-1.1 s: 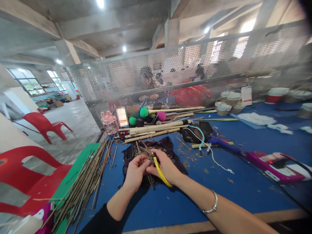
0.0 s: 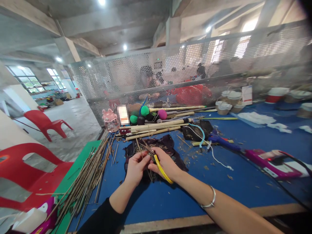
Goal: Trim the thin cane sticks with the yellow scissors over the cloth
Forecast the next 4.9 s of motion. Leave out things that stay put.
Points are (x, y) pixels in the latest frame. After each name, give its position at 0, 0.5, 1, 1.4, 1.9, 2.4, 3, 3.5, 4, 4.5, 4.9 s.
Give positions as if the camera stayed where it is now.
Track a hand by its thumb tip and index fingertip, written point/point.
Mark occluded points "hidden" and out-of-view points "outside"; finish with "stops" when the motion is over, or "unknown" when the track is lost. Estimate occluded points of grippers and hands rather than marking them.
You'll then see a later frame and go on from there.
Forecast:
right hand: (149, 167)/(150, 151) (148, 165)/(150, 158) (148, 167)/(150, 152) (148, 166)/(150, 152) (148, 167)/(151, 153) (147, 165)/(150, 157) (150, 162)/(152, 156) (150, 161)/(152, 152) stops

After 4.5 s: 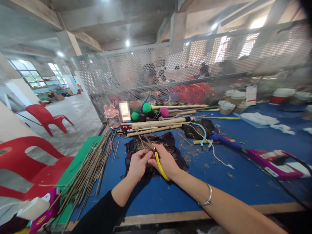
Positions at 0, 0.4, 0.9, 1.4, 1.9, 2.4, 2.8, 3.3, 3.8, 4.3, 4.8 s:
left hand: (152, 153)/(154, 152) (150, 151)/(151, 150) (150, 151)/(152, 152) (149, 150)/(151, 150) (152, 153)/(153, 152) (154, 154)/(154, 153) (151, 152)/(152, 150) (150, 151)/(150, 149) (151, 152)/(153, 150) (149, 151)/(151, 147) (149, 150)/(150, 147)
right hand: (148, 160)/(151, 146) (148, 162)/(151, 148) (148, 162)/(151, 150) (149, 162)/(152, 150) (151, 157)/(153, 146) (149, 159)/(152, 147) (149, 161)/(151, 148) (149, 159)/(152, 153) (149, 160)/(151, 151) (149, 161)/(151, 149) (149, 159)/(151, 154)

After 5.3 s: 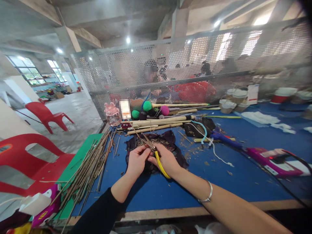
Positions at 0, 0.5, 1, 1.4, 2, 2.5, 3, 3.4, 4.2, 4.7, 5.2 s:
yellow-handled scissors: (156, 153) (157, 153) (155, 154) (156, 153) (156, 154) (159, 150) (164, 144) (158, 142) (167, 142) (164, 142) (155, 150)
thin cane stick: (143, 143) (142, 143) (141, 142) (136, 140) (137, 142) (126, 155) (136, 169) (145, 171) (144, 176) (150, 176) (151, 173)
left hand: (151, 149)/(152, 147) (149, 147)/(148, 143) (149, 148)/(148, 147) (147, 146)/(145, 144) (148, 147)/(146, 146) (146, 146)/(147, 143) (146, 143)/(147, 140) (153, 146)/(153, 143) (158, 152)/(160, 154) (156, 150)/(156, 151) (148, 146)/(149, 145)
right hand: (149, 158)/(151, 147) (150, 157)/(152, 151) (149, 158)/(151, 149) (150, 157)/(153, 151) (150, 158)/(152, 151) (153, 152)/(155, 146) (158, 145)/(159, 139) (152, 144)/(152, 137) (156, 146)/(157, 140) (155, 144)/(156, 141) (147, 160)/(147, 146)

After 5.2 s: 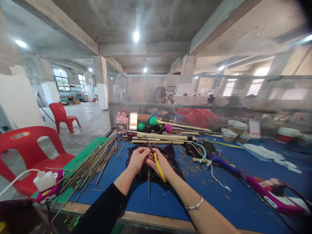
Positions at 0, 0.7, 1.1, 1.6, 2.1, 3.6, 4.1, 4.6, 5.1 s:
thin cane stick: (149, 175) (148, 173) (142, 175) (142, 173) (140, 169) (146, 170) (146, 170) (147, 167) (149, 166)

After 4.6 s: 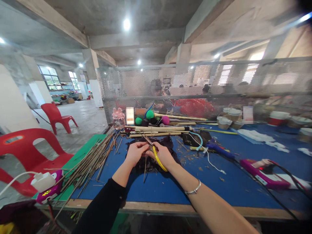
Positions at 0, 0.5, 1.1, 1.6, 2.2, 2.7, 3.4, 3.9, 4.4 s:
thin cane stick: (146, 160) (147, 159) (147, 158) (147, 157) (147, 156) (147, 155) (147, 154) (147, 151) (147, 151)

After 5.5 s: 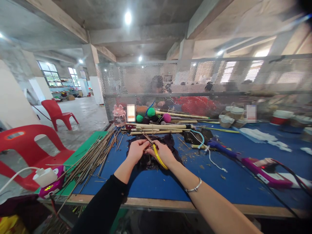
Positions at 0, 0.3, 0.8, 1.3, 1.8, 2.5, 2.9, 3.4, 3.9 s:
thin cane stick: (147, 146) (149, 145) (148, 144) (148, 143) (148, 143) (147, 141) stops

